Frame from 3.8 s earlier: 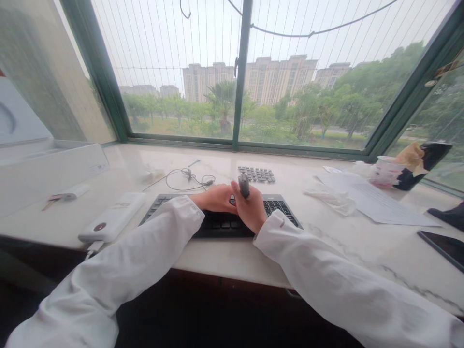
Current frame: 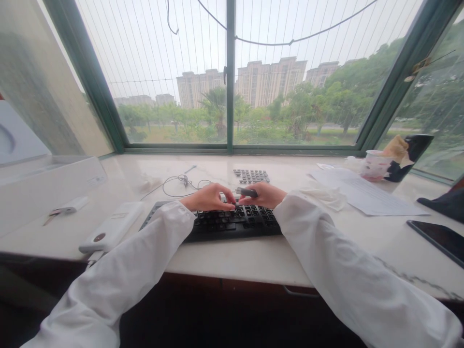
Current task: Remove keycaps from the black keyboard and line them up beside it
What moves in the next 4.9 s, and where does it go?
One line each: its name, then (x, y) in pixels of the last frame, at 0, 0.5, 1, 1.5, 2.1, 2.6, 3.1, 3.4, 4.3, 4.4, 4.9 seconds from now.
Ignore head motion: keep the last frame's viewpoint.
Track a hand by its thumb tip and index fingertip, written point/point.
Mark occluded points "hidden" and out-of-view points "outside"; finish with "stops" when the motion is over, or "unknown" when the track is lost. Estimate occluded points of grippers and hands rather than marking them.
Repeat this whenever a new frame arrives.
dark gray keycap puller tool: (246, 192) (243, 196) (241, 191) (250, 183) (245, 190) (243, 190) (264, 178) stops
black keycap: (236, 202) (231, 196) (228, 192) (231, 186) (230, 190) (233, 190) (234, 186) (230, 184) (239, 175) stops
left hand: (235, 208)/(235, 206) (232, 200)/(230, 197) (229, 195)/(229, 193) (228, 190)/(228, 188) (229, 193)/(230, 190) (232, 194)/(233, 190) (229, 189)/(227, 186) (223, 186)/(223, 184) (236, 176)/(236, 175) (236, 176)/(236, 175) (238, 177)/(237, 170)
right hand: (241, 205)/(244, 203) (242, 213)/(246, 209) (239, 199)/(242, 201) (251, 187)/(254, 191) (242, 193)/(242, 186) (247, 190)/(242, 186) (271, 184)/(272, 183) (275, 186)/(277, 184) stops

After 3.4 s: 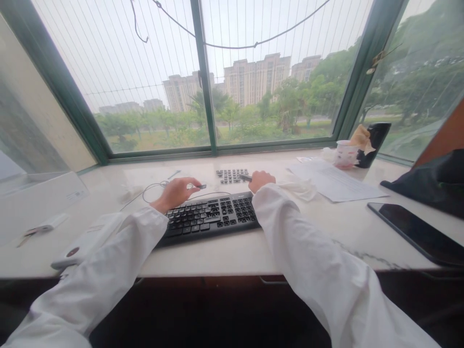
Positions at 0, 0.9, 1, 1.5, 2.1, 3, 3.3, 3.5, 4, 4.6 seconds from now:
dark gray keycap puller tool: (246, 178) (244, 179) (244, 179) (243, 180) (242, 177) (233, 182) (228, 185) (231, 186) (232, 184) (226, 183)
black keycap: (203, 187) (218, 176) (218, 176) (219, 177) (219, 177) hidden hidden hidden hidden hidden
left hand: (200, 189)/(201, 187) (217, 177)/(217, 176) (217, 178)/(217, 176) (219, 178)/(218, 172) (215, 182)/(213, 181) (217, 221)/(216, 217) stops

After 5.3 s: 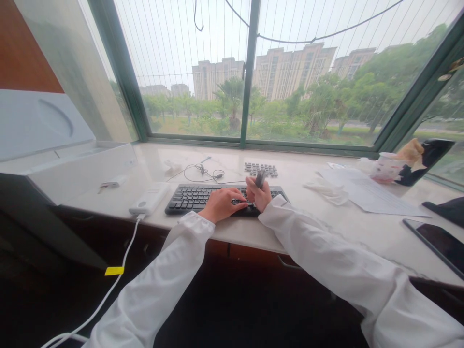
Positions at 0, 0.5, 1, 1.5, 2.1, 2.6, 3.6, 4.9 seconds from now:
dark gray keycap puller tool: (260, 181) (259, 185) (263, 174) (274, 181) (278, 185) (280, 191) (272, 180) (269, 176)
right hand: (246, 178)/(253, 191) (245, 182)/(251, 196) (250, 171)/(255, 183) (267, 172)/(268, 185) (266, 176)/(272, 189) (274, 182)/(271, 191) (263, 170)/(267, 185) (257, 174)/(264, 182)

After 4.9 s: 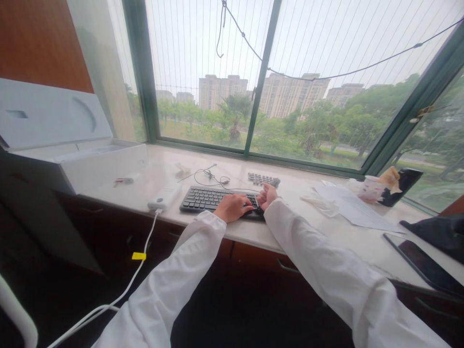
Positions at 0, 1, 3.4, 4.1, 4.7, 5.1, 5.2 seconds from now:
dark gray keycap puller tool: (273, 186) (280, 192) (282, 194) (264, 188) (274, 186) stops
right hand: (262, 183)/(268, 191) (270, 185)/(274, 195) (274, 185)/(274, 195) (257, 182)/(263, 187) (265, 183)/(269, 190) stops

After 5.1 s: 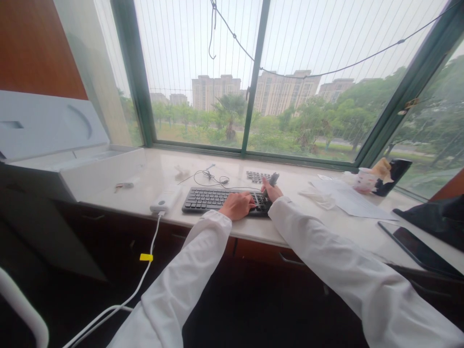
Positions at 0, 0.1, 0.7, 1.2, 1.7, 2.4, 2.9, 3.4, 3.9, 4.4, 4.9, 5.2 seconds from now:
dark gray keycap puller tool: (272, 183) (274, 183) (281, 195) (280, 192) (279, 192) (278, 194) (279, 193) (280, 191) stops
right hand: (262, 177)/(264, 188) (262, 179)/(265, 191) (265, 190)/(265, 200) (268, 193)/(264, 198) (265, 192)/(265, 198) (263, 194)/(263, 201) (265, 196)/(265, 201) (266, 196)/(268, 201) (264, 195)/(264, 200) (265, 194)/(265, 198) stops

